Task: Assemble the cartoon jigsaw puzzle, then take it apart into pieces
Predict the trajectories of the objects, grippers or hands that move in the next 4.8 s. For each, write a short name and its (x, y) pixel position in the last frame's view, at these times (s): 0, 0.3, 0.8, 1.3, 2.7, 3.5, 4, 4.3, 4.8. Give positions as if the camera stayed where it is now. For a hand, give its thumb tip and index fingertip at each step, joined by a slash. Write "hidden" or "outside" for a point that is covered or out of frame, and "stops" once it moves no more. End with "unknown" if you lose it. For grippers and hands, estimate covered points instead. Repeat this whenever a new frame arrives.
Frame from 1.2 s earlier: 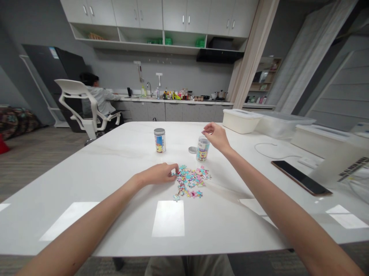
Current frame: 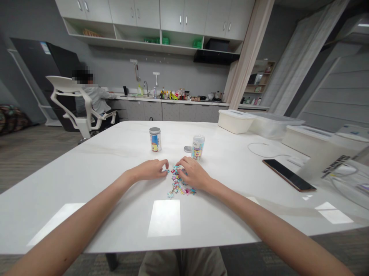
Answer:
clear plastic puzzle jar without lid: (198, 147) (198, 147) (198, 147) (198, 147) (189, 151) (181, 156) (197, 149) stops
white-backed jigsaw piece: (168, 171) (168, 172) (168, 173) hidden (170, 169) (174, 154) hidden hidden hidden
small colorful jigsaw piece: hidden hidden (177, 168) (180, 156) hidden hidden hidden hidden hidden
left hand: (166, 172)/(168, 169) (165, 173)/(168, 171) (166, 174)/(167, 172) (176, 171)/(175, 166) (174, 174)/(174, 170) (174, 155)/(175, 155) (177, 177)/(173, 177) (175, 191)/(176, 179) (175, 185)/(175, 179)
right hand: (178, 170)/(175, 167) (178, 171)/(176, 168) (178, 172)/(175, 169) (183, 156)/(179, 158) (186, 155)/(190, 142) (181, 165)/(177, 149) (193, 148)/(200, 138) (199, 142)/(205, 131) (193, 173)/(189, 174)

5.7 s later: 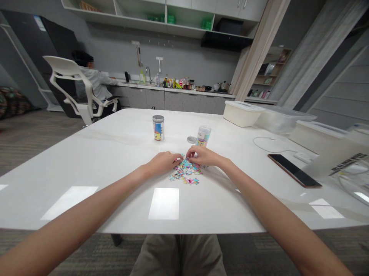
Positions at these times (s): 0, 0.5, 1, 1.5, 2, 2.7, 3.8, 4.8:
small colorful jigsaw piece: hidden hidden (183, 156) (190, 160) (203, 126) hidden hidden hidden
pink and white jigsaw piece: hidden hidden (176, 157) (173, 159) (174, 159) (173, 159) (173, 160) (175, 168)
left hand: (181, 161)/(181, 161) (180, 161)/(180, 162) (180, 158)/(179, 162) (180, 165)/(178, 164) (178, 165)/(177, 165) (180, 162)/(177, 164) (179, 164)/(176, 163) (177, 170)/(176, 168)
right hand: (190, 160)/(187, 159) (183, 160)/(182, 159) (182, 156)/(183, 158) (193, 160)/(192, 160) (206, 127)/(205, 127) (199, 136)/(207, 125) (201, 133)/(210, 125) (197, 136)/(206, 127)

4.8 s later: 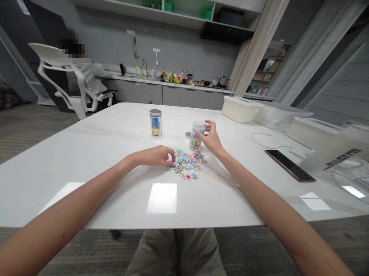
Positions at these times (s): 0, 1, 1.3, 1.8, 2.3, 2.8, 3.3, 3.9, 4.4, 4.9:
clear plastic puzzle jar without lid: (197, 136) (188, 137) (197, 136) (197, 135) (196, 135) (196, 136) (196, 136) (195, 136) (196, 136) (190, 137)
pale blue jigsaw piece: (170, 169) (170, 169) (170, 168) (171, 166) (171, 166) (170, 166) (170, 167) (169, 167) (169, 166) (171, 158)
left hand: (175, 165)/(173, 164) (176, 142)/(172, 145) (169, 172)/(169, 165) (169, 168)/(171, 166) (169, 169)/(171, 166) (169, 169)/(171, 165) (165, 169)/(168, 167) (165, 169)/(166, 167) (169, 171)/(167, 166) (172, 162)/(169, 161)
right hand: (195, 132)/(204, 122) (186, 141)/(189, 125) (197, 133)/(203, 122) (196, 133)/(203, 122) (196, 133)/(201, 123) (195, 133)/(201, 122) (194, 134)/(200, 123) (195, 134)/(200, 123) (195, 134)/(200, 123) (190, 140)/(192, 124)

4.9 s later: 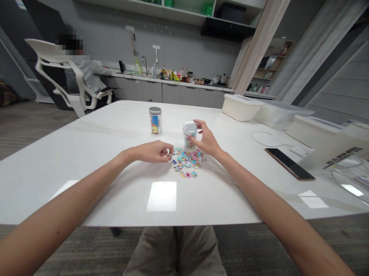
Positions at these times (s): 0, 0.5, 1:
clear plastic puzzle jar without lid: (190, 135) (182, 144) (191, 136)
pale blue jigsaw piece: (171, 156) (175, 143) hidden
left hand: (171, 160)/(168, 159) (175, 142)/(173, 141) (171, 135)/(168, 136)
right hand: (190, 138)/(192, 122) (180, 150)/(174, 138) (190, 133)/(196, 120)

